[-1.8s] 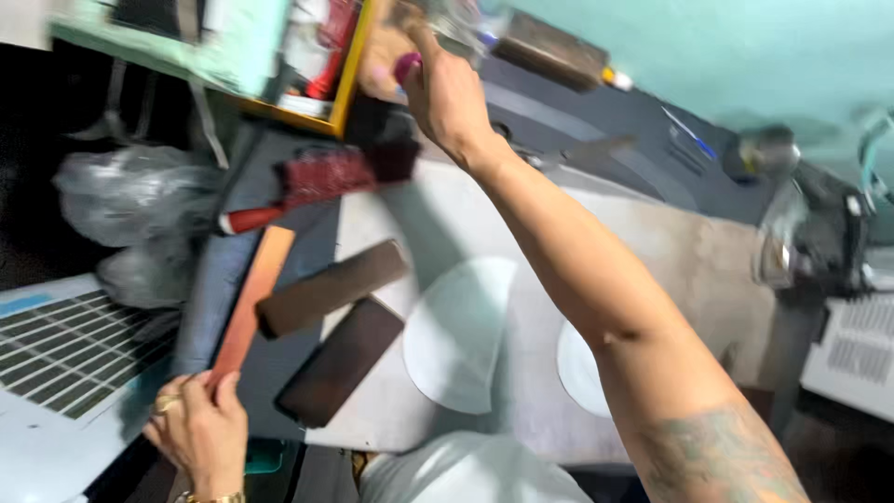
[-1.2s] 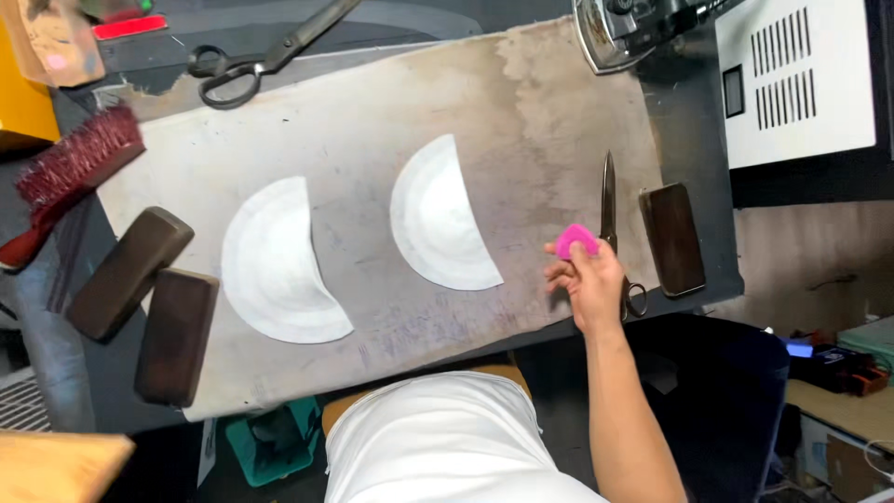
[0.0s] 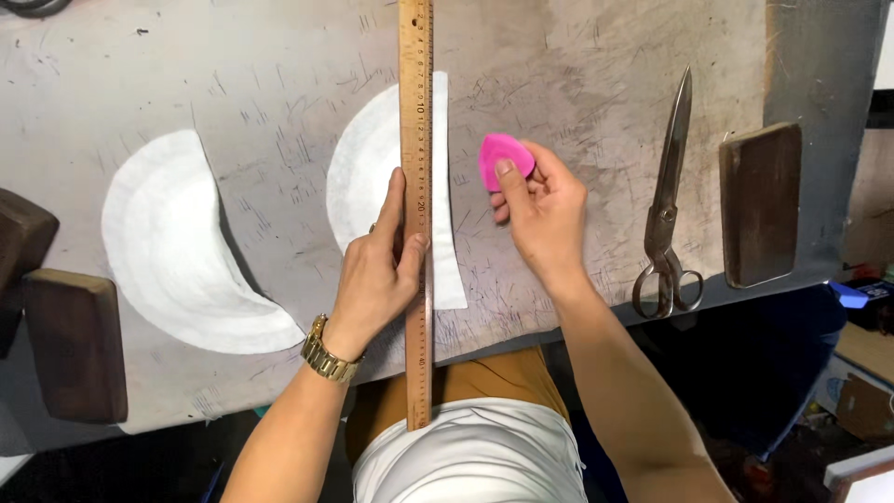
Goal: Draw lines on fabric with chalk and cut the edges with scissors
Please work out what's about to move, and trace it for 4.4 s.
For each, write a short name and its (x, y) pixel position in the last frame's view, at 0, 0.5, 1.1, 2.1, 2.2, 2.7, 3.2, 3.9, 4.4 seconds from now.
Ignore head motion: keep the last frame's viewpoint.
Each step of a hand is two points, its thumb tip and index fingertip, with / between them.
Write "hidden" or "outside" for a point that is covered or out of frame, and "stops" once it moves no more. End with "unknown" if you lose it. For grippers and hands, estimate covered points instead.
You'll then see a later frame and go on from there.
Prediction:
wooden ruler: (416, 203) (415, 205) (416, 205) (416, 205) (416, 205) (421, 234) (419, 237) (425, 261) (426, 276)
pink tailor's chalk: (504, 159) (451, 76) (486, 78) (444, 148) (448, 211) (460, 144) (439, 135) (451, 192) (468, 262)
left hand: (414, 240)/(395, 174) (414, 235)/(392, 168) (413, 234)/(394, 167) (413, 235)/(396, 167) (413, 235)/(396, 168) (422, 268)/(399, 207) (418, 261)/(396, 200) (425, 290)/(402, 236) (429, 312)/(405, 264)
right hand: (501, 167)/(503, 147) (446, 76)/(451, 97) (481, 78)/(503, 41) (435, 166)/(433, 157) (446, 214)/(445, 191) (462, 152)/(472, 123) (436, 142)/(431, 149) (448, 197)/(446, 190) (465, 270)/(471, 247)

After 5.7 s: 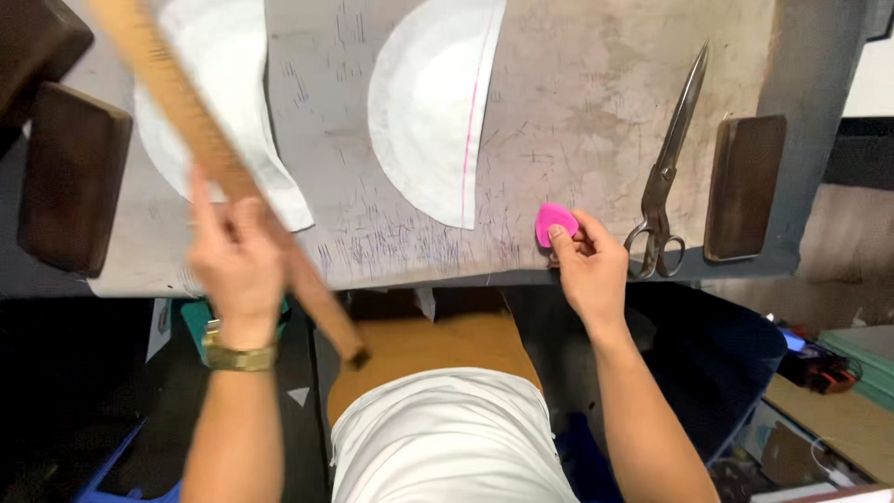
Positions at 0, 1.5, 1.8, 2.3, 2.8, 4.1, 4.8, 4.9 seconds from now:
wooden ruler: (223, 165) (322, 127) (347, 109) (348, 106) (346, 99) (351, 117) (355, 136) (352, 135)
pink tailor's chalk: (555, 224) (580, 212) (502, 151) (418, 28) outside (377, 79) (381, 100) (385, 162)
left hand: (280, 207)/(238, 167) (328, 143)/(316, 122) (350, 136)/(336, 83) (347, 126)/(338, 76) (349, 124)/(336, 69) (354, 152)/(339, 98) (359, 168)/(340, 116) (357, 167)/(337, 115)
right hand: (553, 233)/(566, 218) (561, 217)/(578, 209) (488, 150)/(492, 162) (408, 30)/(409, 39) outside (369, 85)/(364, 82) (381, 109)/(382, 97) (385, 165)/(385, 154)

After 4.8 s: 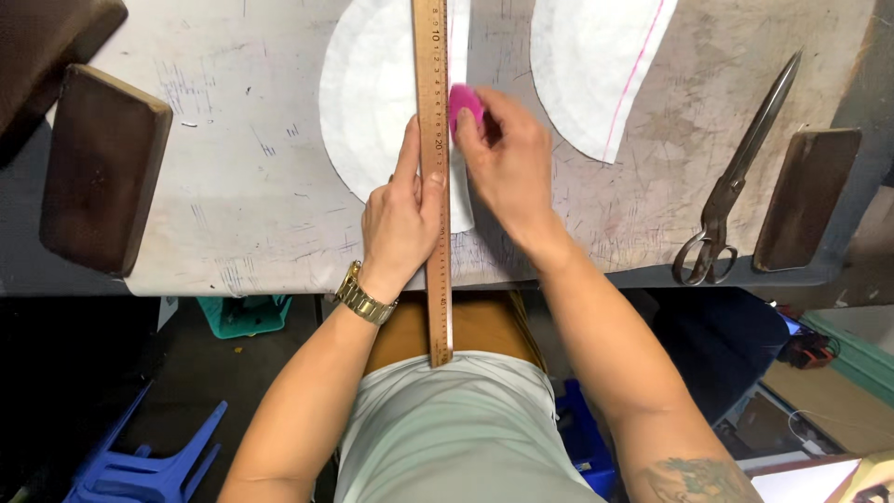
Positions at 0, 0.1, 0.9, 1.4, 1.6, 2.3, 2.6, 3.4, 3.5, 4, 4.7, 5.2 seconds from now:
wooden ruler: (434, 147) (435, 146) (440, 168) (424, 166) (275, 148) (210, 138) (200, 138) (180, 119) stops
pink tailor's chalk: (464, 106) (461, 173) (483, 194) (500, 276) (582, 234) (589, 229) stops
white semicircular fabric pad: (592, 59) (592, 59) (592, 59) (592, 59) (592, 59) (592, 59) (592, 59) (551, 16) (544, 20) (530, 16) (520, 49) (520, 54)
white semicircular fabric pad: (386, 101) (386, 101) (386, 101) (386, 101) (386, 101) (386, 101) (386, 101) (376, 79) (356, 72) (328, 36) stops
large metal tailor's shears: (726, 189) (726, 189) (726, 189) (726, 189) (727, 187) (729, 181) (719, 180) (715, 190) (716, 190) (604, 267) (551, 233) (548, 230)
left hand: (429, 176)/(411, 118) (428, 175)/(409, 117) (438, 207)/(415, 158) (422, 210)/(398, 166) (286, 183)/(255, 145) (327, 145)/(304, 112) (326, 143)/(305, 113) (546, 140)/(545, 86) (529, 145)/(534, 94) (551, 26)/outside (548, 23)/outside (547, 22)/outside
right hand: (463, 116)/(463, 101) (461, 177)/(458, 162) (478, 201)/(479, 182) (502, 275)/(501, 259) (582, 239)/(587, 220) (703, 255)/(718, 238) (696, 257)/(726, 240) (727, 242)/(709, 249) (743, 252)/(713, 244) (584, 327)/(590, 341) (548, 286)/(532, 293) (540, 278)/(526, 276)

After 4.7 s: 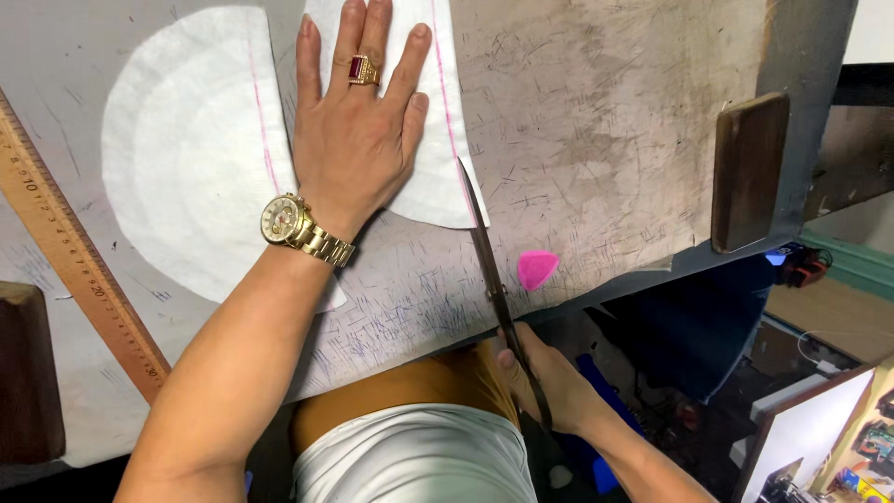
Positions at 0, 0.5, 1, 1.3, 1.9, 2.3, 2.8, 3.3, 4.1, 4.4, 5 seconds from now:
large metal tailor's shears: (496, 291) (491, 286) (489, 279) (487, 279) (476, 250) (474, 250) (464, 216) (462, 211) (455, 185) (444, 177) (445, 168)
left hand: (422, 93)/(427, 26) (421, 91)/(425, 23) (422, 87)/(424, 23) (421, 92)/(425, 21) (421, 88)/(424, 20) (415, 54)/outside (409, 47)/outside (407, 48)/outside (405, 43)/outside (405, 40)/outside (403, 37)/outside
right hand: (503, 355)/(496, 350) (494, 348)/(486, 333) (487, 339)/(482, 327) (483, 340)/(488, 340) (475, 311)/(479, 315) (475, 314)/(479, 328) (461, 279)/(471, 293) (458, 280)/(471, 294) (444, 259)/(459, 275) (441, 252)/(455, 269) (437, 250)/(449, 257)

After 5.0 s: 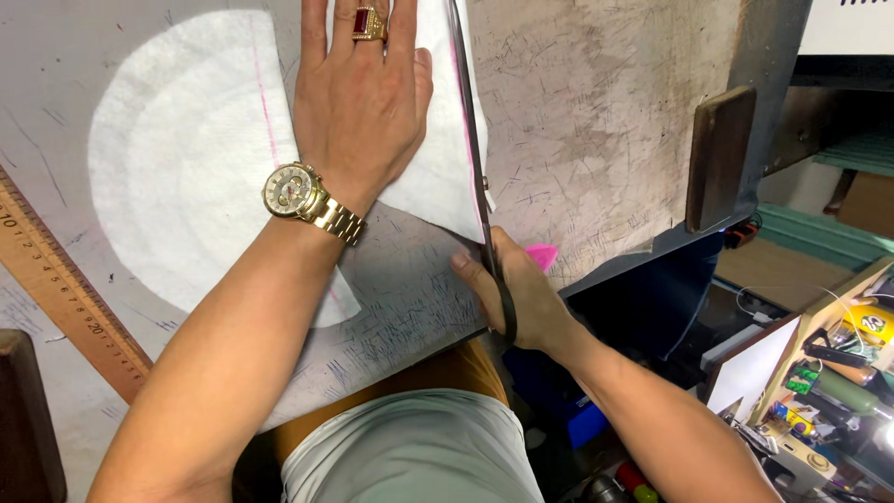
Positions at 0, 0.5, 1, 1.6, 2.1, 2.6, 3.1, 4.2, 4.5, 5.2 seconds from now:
white semicircular fabric pad: (430, 119) (431, 118) (431, 117) (431, 113) (429, 114) (431, 110) (431, 101) (418, 61) (420, 61) (398, 149)
large metal tailor's shears: (479, 184) (478, 177) (474, 169) (474, 167) (468, 152) (468, 151) (464, 125) (459, 98) (468, 103) (757, 277)
left hand: (423, 48)/outside (417, 49)/outside (417, 47)/outside (414, 50)/outside (415, 47)/outside (417, 49)/outside (417, 47)/outside (416, 50)/outside (416, 49)/outside (646, 328)/(641, 312)
right hand: (456, 256)/(464, 261) (453, 244)/(458, 246) (453, 255)/(452, 240) (460, 262)/(467, 261) (452, 246)/(449, 233) (463, 252)/(456, 243) (443, 220)/(446, 214) (433, 186)/(442, 195) (451, 170)/(447, 201) (701, 349)/(673, 313)

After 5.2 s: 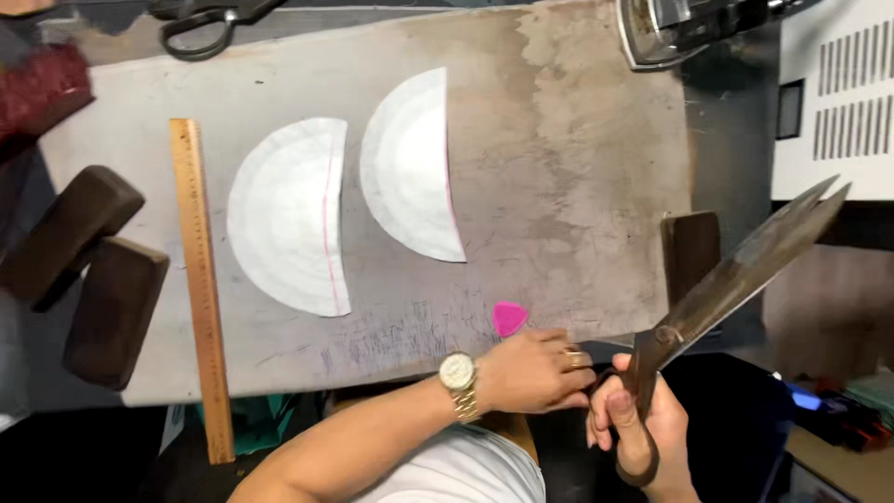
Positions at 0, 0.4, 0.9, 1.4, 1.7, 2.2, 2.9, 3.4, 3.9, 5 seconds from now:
white semicircular fabric pad: (289, 217) (304, 211) (326, 210) (331, 225) (333, 226) (332, 225) (340, 229) stops
large metal tailor's shears: (670, 335) (444, 382) (365, 398) (351, 377) (349, 378) (337, 344) (336, 318) (336, 315) (331, 293) (326, 278)
left hand: (580, 375)/(580, 363) (314, 230)/(322, 193) (297, 221)/(299, 182) (296, 221)/(298, 181) (295, 220)/(297, 181) (294, 218)/(298, 179) (301, 201)/(306, 166) (299, 197)/(303, 164) (297, 196)/(300, 161) (300, 195)/(301, 157)
right hand: (615, 392)/(606, 365) (451, 439)/(470, 454) (349, 449)/(366, 470) (325, 424)/(342, 437) (324, 421)/(336, 438) (312, 387)/(328, 406) (300, 362)/(325, 383) (303, 359)/(318, 374) (293, 332)/(317, 356) (285, 318)/(305, 337)

